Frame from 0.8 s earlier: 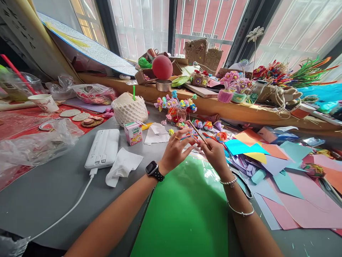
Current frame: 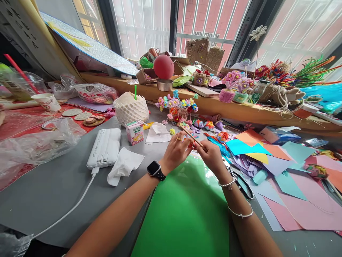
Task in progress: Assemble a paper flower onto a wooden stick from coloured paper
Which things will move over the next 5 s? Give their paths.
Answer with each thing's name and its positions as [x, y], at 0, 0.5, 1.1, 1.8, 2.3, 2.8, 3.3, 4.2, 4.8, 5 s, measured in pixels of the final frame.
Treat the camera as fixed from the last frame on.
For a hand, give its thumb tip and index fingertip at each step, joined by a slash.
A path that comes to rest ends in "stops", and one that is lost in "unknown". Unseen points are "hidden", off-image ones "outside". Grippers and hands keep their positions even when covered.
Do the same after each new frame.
orange paper flower with blue leaves: [191, 145] [192, 144] [194, 152] [193, 162] [193, 164] [196, 165] [195, 164] [194, 162] stops
thin wooden stick: [192, 137] [195, 133] [201, 129] [198, 133] [196, 135] [197, 135] [194, 137] [193, 137] [190, 140] [191, 139]
left hand: [192, 146]/[193, 144] [191, 144]/[193, 144] [196, 147]/[193, 145] [196, 151]/[195, 150] [196, 153]/[195, 152] [195, 153]/[196, 152] [194, 154]/[192, 153] stops
right hand: [195, 144]/[200, 154] [196, 142]/[198, 150] [198, 145]/[198, 144] [197, 150]/[199, 149] [196, 151]/[197, 152] [196, 152]/[198, 152] [195, 152]/[199, 152] [196, 153]/[195, 152] [196, 153]/[199, 154] [194, 153]/[196, 153]

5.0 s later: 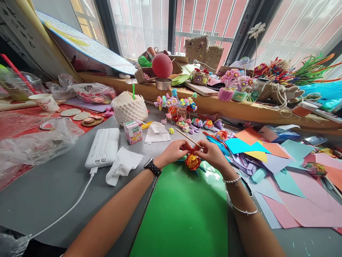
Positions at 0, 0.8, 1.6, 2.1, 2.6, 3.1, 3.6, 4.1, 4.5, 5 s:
orange paper flower with blue leaves: [193, 161] [194, 148] [194, 148] [192, 146] [192, 144] [192, 144] [196, 141] stops
thin wooden stick: [190, 138] [201, 126] [196, 132] [198, 129] [202, 129] [194, 134] [200, 130] [197, 132] [203, 131] [197, 131]
left hand: [191, 151]/[191, 151] [195, 146]/[194, 140] [194, 144]/[192, 142] [192, 141]/[192, 141] [190, 139]/[190, 135] [190, 137]/[193, 134] [195, 149]/[195, 130] [194, 149]/[194, 138] [194, 148]/[194, 137] [193, 147]/[193, 133]
right hand: [193, 152]/[195, 152] [200, 141]/[199, 140] [201, 144]/[200, 145] [201, 144]/[196, 142] [200, 145]/[195, 140] [196, 151]/[195, 138] [198, 146]/[198, 136] [196, 149]/[198, 138] [198, 146]/[201, 143] [197, 144]/[201, 146]

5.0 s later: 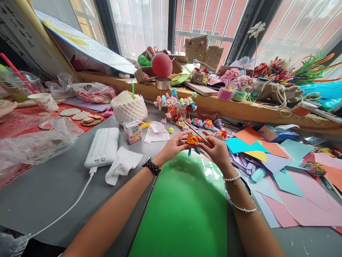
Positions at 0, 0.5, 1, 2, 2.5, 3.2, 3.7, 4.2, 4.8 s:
orange paper flower with blue leaves: [193, 141] [191, 143] [192, 141] [193, 147] [193, 147] [196, 142] [191, 147] stops
thin wooden stick: [196, 131] [199, 129] [187, 146] [187, 148] [186, 150] [188, 142] [222, 151] stops
left hand: [192, 147]/[192, 132] [194, 150]/[193, 139] [190, 147]/[188, 138] [192, 147]/[192, 145] [191, 147]/[192, 146] [172, 130]/[175, 129] [188, 148]/[191, 147] [188, 149]/[190, 151] [188, 149]/[189, 150]
right hand: [196, 144]/[200, 145] [208, 138]/[204, 138] [199, 149]/[199, 143] [199, 153]/[199, 153] [198, 153]/[201, 153] [197, 146]/[198, 147] [191, 150]/[192, 151] stops

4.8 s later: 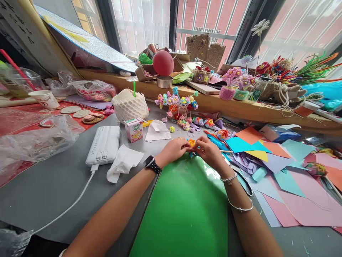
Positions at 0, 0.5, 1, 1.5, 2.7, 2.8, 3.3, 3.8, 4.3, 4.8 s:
orange paper flower with blue leaves: [191, 145] [192, 144] [194, 145] [200, 137] [193, 137] stops
thin wooden stick: [224, 151] [212, 147] [201, 143] [191, 139] [185, 137] stops
left hand: [189, 148]/[190, 149] [190, 149]/[190, 149] [190, 149]/[190, 151] [187, 140]/[187, 127] [195, 146]/[188, 133] [195, 146]/[187, 130] [195, 146]/[188, 124] [195, 146]/[194, 128] [195, 146]/[195, 133] [195, 147]/[196, 133]
right hand: [193, 149]/[193, 150] [192, 147]/[197, 148] [192, 150]/[200, 156] [198, 142]/[204, 149] [195, 144]/[200, 150] [195, 144]/[200, 150] [194, 144]/[201, 150] stops

